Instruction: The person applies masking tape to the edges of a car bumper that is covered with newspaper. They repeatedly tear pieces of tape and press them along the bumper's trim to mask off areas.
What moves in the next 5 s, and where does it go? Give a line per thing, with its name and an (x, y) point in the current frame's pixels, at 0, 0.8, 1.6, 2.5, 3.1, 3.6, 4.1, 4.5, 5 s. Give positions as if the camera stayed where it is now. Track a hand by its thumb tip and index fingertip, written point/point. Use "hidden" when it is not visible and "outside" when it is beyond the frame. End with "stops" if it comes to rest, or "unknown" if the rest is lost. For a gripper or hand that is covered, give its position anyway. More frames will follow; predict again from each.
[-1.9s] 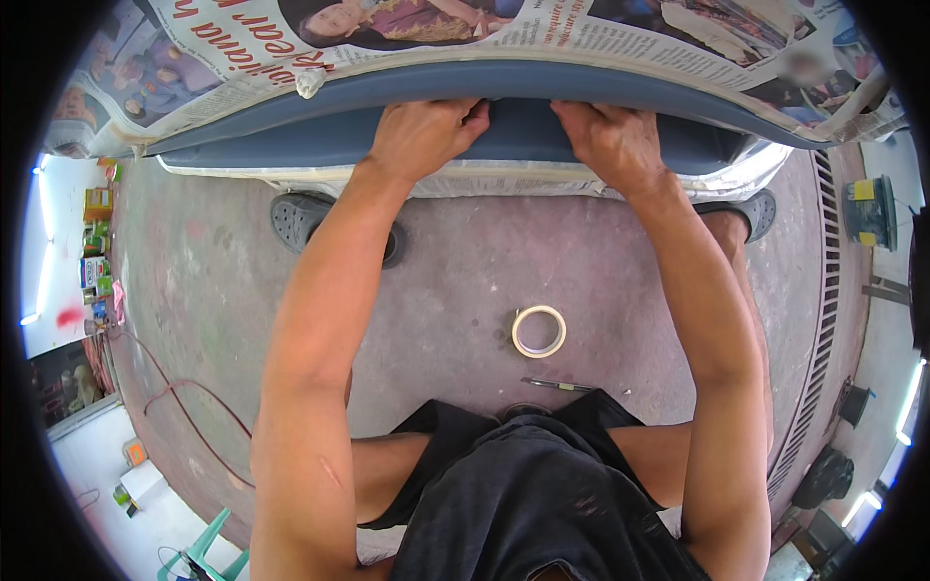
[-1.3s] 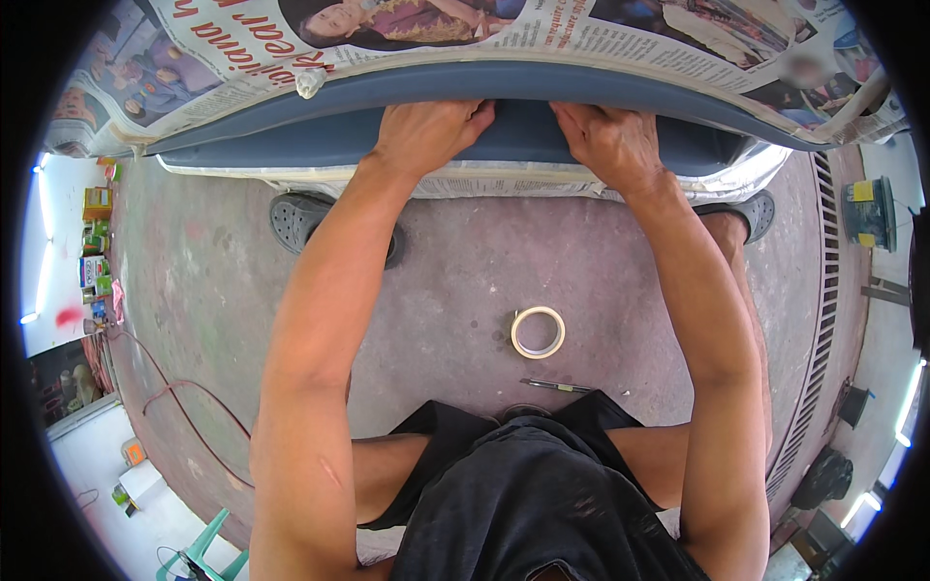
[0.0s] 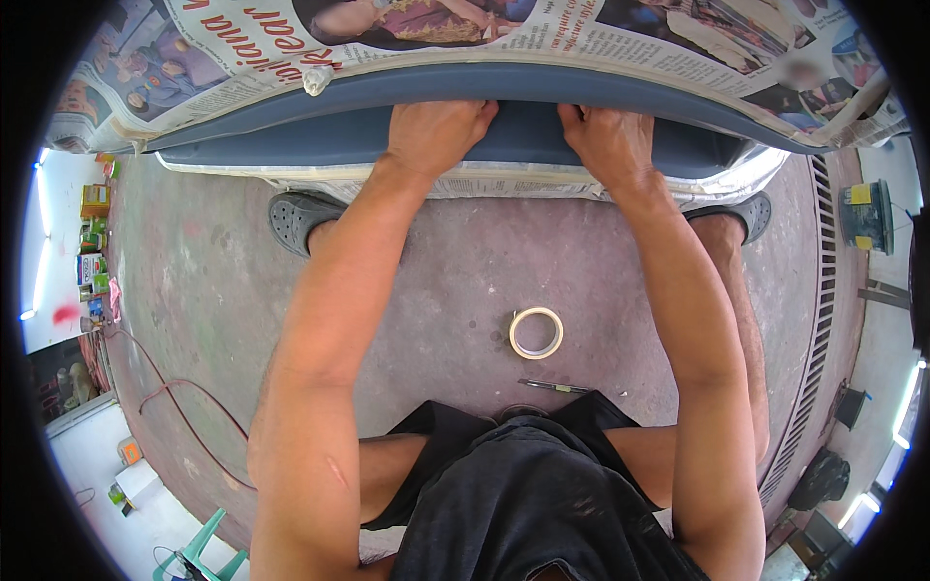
left hand: (490, 101)/(486, 81) (519, 123)/(507, 98) (502, 120)/(496, 98) (479, 113)/(475, 94) (268, 231)/(259, 235) (317, 233)/(303, 239) (320, 233)/(308, 241) (321, 235)/(309, 242) (329, 236)/(313, 239)
right hand: (565, 94)/(575, 89) (566, 118)/(532, 95) (549, 110)/(516, 86) (603, 117)/(573, 90) (520, 91)/(531, 73) (499, 78)/(515, 79) (531, 86)/(546, 81) (518, 71)/(531, 64) (525, 82)/(538, 70)

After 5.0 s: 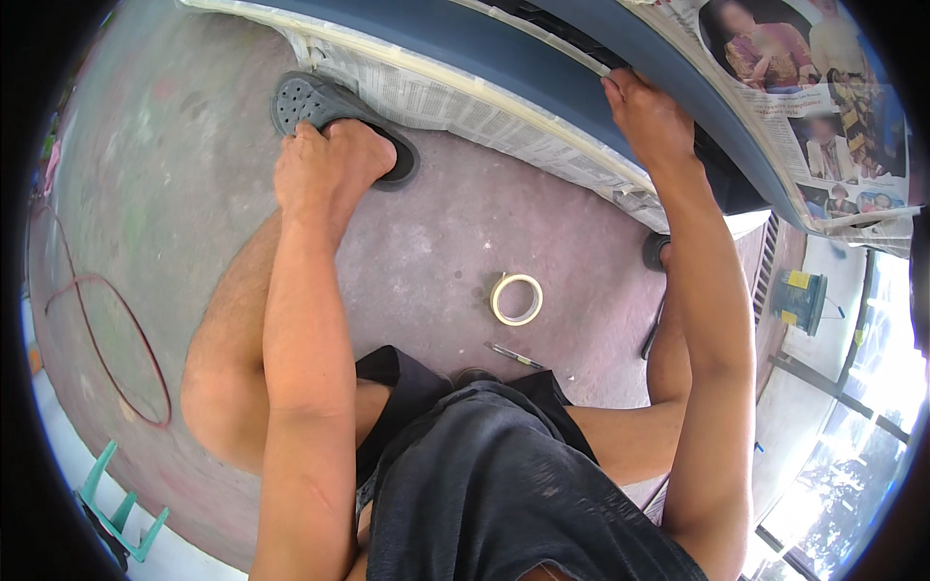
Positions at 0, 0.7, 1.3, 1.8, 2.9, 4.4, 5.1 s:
flat metal scraper blade: hidden hidden hidden hidden hidden (604, 103) (624, 113)
left hand: (346, 138)/(318, 136) (374, 145)/(356, 134) (371, 147)/(357, 149) (344, 147)/(324, 153) (337, 150)/(283, 101) (372, 177)/(293, 128) (370, 176)/(292, 129)
right hand: (614, 85)/(627, 82) (640, 101)/(644, 85) (643, 100)/(647, 98) (679, 172)/(681, 167) (650, 284)/(662, 273) (651, 151)/(630, 117) (664, 163)/(650, 128)

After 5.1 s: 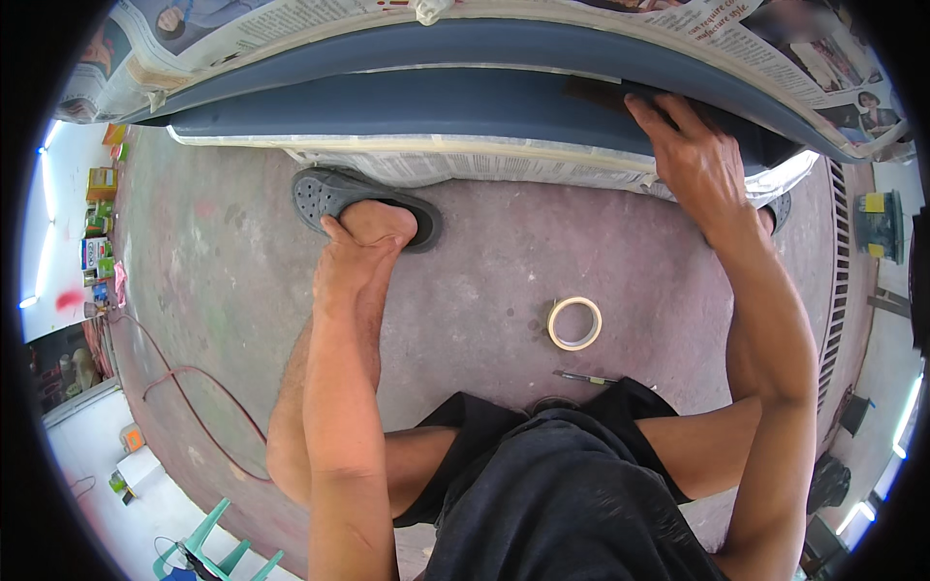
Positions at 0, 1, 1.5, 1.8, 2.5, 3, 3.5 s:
flat metal scraper blade: (600, 93) (606, 96) (630, 99) (633, 99) (651, 102) (757, 244) (757, 265)
right hand: (668, 129)/(634, 96) (680, 131)/(640, 95) (702, 134)/(663, 99) (701, 138)/(666, 104) (717, 144)/(684, 106) (783, 273)/(777, 241) (774, 298)/(772, 273)

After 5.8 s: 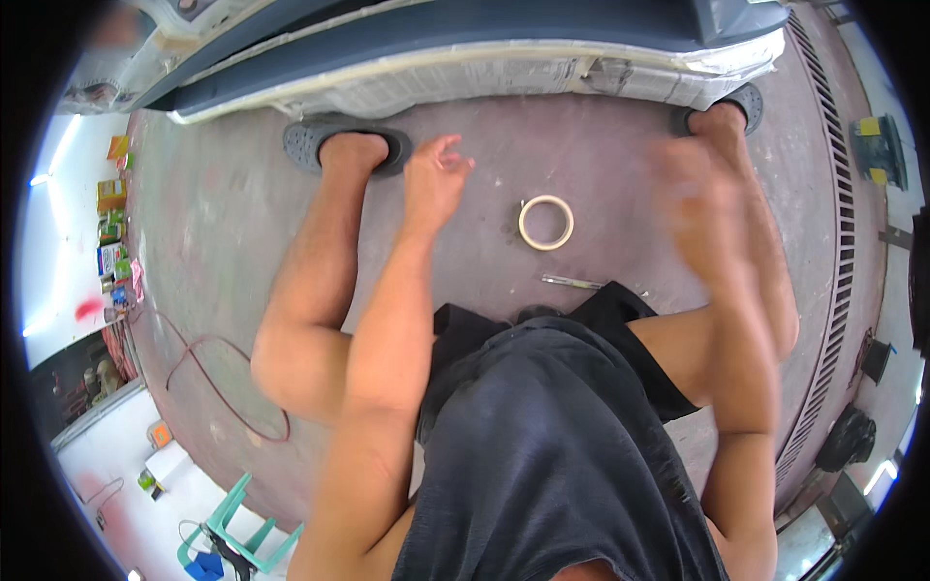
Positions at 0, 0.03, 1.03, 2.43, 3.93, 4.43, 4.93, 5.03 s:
roll of masking tape: (546, 222) (546, 222) (566, 147) (559, 181) (568, 204) (556, 217) stops
short strip of masking tape: hidden hidden hidden (527, 165) (483, 122) (518, 109) (536, 75) (543, 62)
left hand: (463, 151)/(449, 132) (478, 150)/(463, 132) (528, 153)/(527, 124) (529, 172)/(519, 171) (480, 135)/(461, 117) (504, 134)/(500, 113) (510, 79)/(509, 68) (509, 62)/(512, 56)
right hand: (684, 182)/(691, 164) (624, 188)/(633, 175) (581, 177)/(581, 160) (581, 190)/(570, 141) (538, 217)/(543, 199) (555, 107)/(546, 90) (575, 85)/(576, 79) (584, 68)/(584, 64)

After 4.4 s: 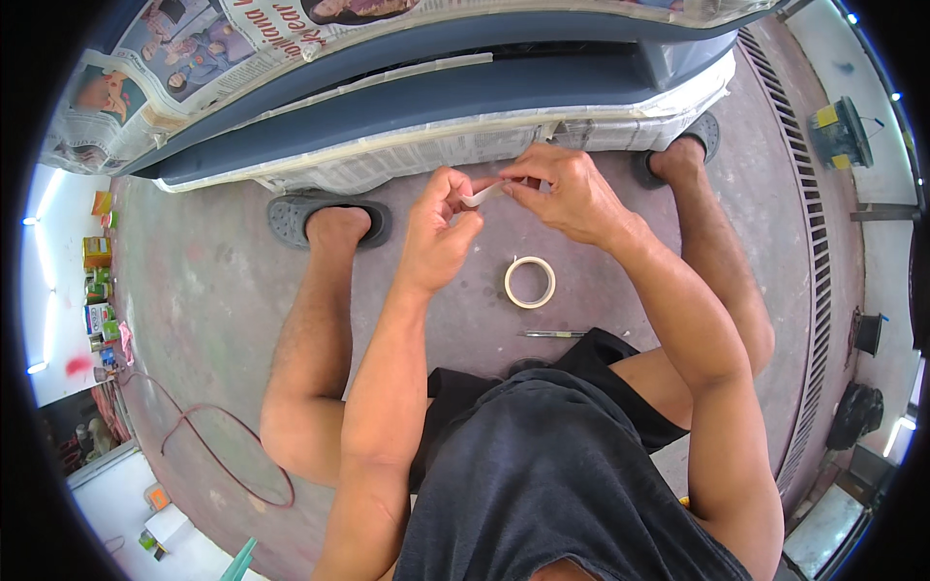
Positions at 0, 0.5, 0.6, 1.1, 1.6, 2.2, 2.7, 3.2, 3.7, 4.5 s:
short strip of masking tape: (484, 192) (496, 157) (502, 142) (514, 67) (518, 74) (513, 61) stops
left hand: (473, 217)/(468, 200) (474, 164)/(471, 154) (471, 147)/(472, 140) (484, 70)/(480, 64) (519, 95)/(497, 80) (481, 73)/(482, 65) (483, 80)/(483, 71) stops
right hand: (517, 185)/(507, 170) (533, 160)/(533, 155) (540, 142)/(539, 138) (550, 75)/(547, 67) (543, 66)/(542, 55) (546, 73)/(547, 69) (552, 78)/(546, 74) (549, 73)/(546, 70) stops

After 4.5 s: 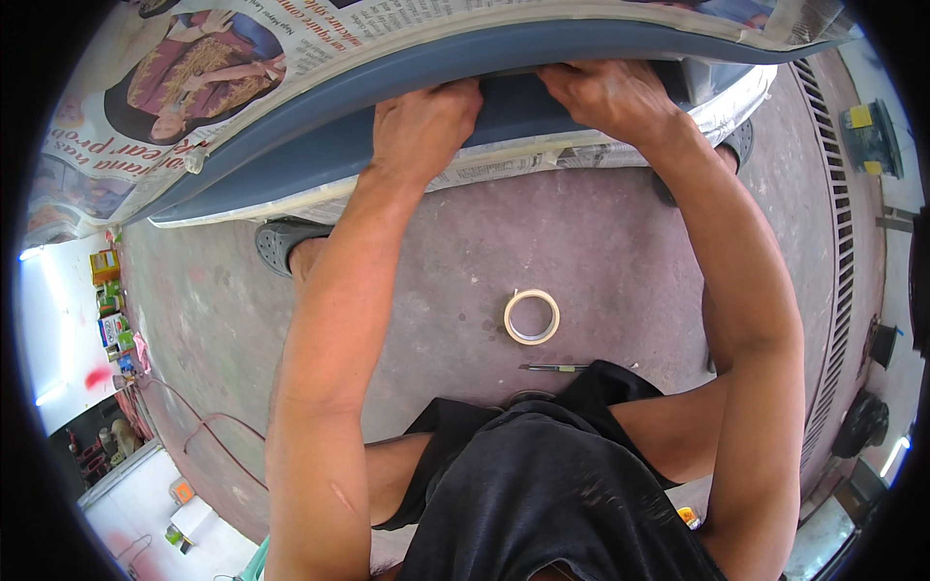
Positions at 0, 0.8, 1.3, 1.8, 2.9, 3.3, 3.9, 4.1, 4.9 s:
left hand: (472, 93)/(472, 77) (474, 92)/(472, 74) (482, 96)/(474, 73) (472, 93)/(474, 73) (432, 86)/(424, 73) (474, 90)/(467, 67) (475, 80)/(471, 64) (476, 77)/(468, 64) (485, 73)/(470, 59)
right hand: (556, 77)/(550, 70) (553, 73)/(548, 62) (554, 73)/(553, 67) (555, 71)/(560, 69) (548, 64)/(547, 49) (550, 67)/(546, 51) (543, 64)/(542, 50) (545, 62)/(545, 48) (528, 93)/(523, 77)

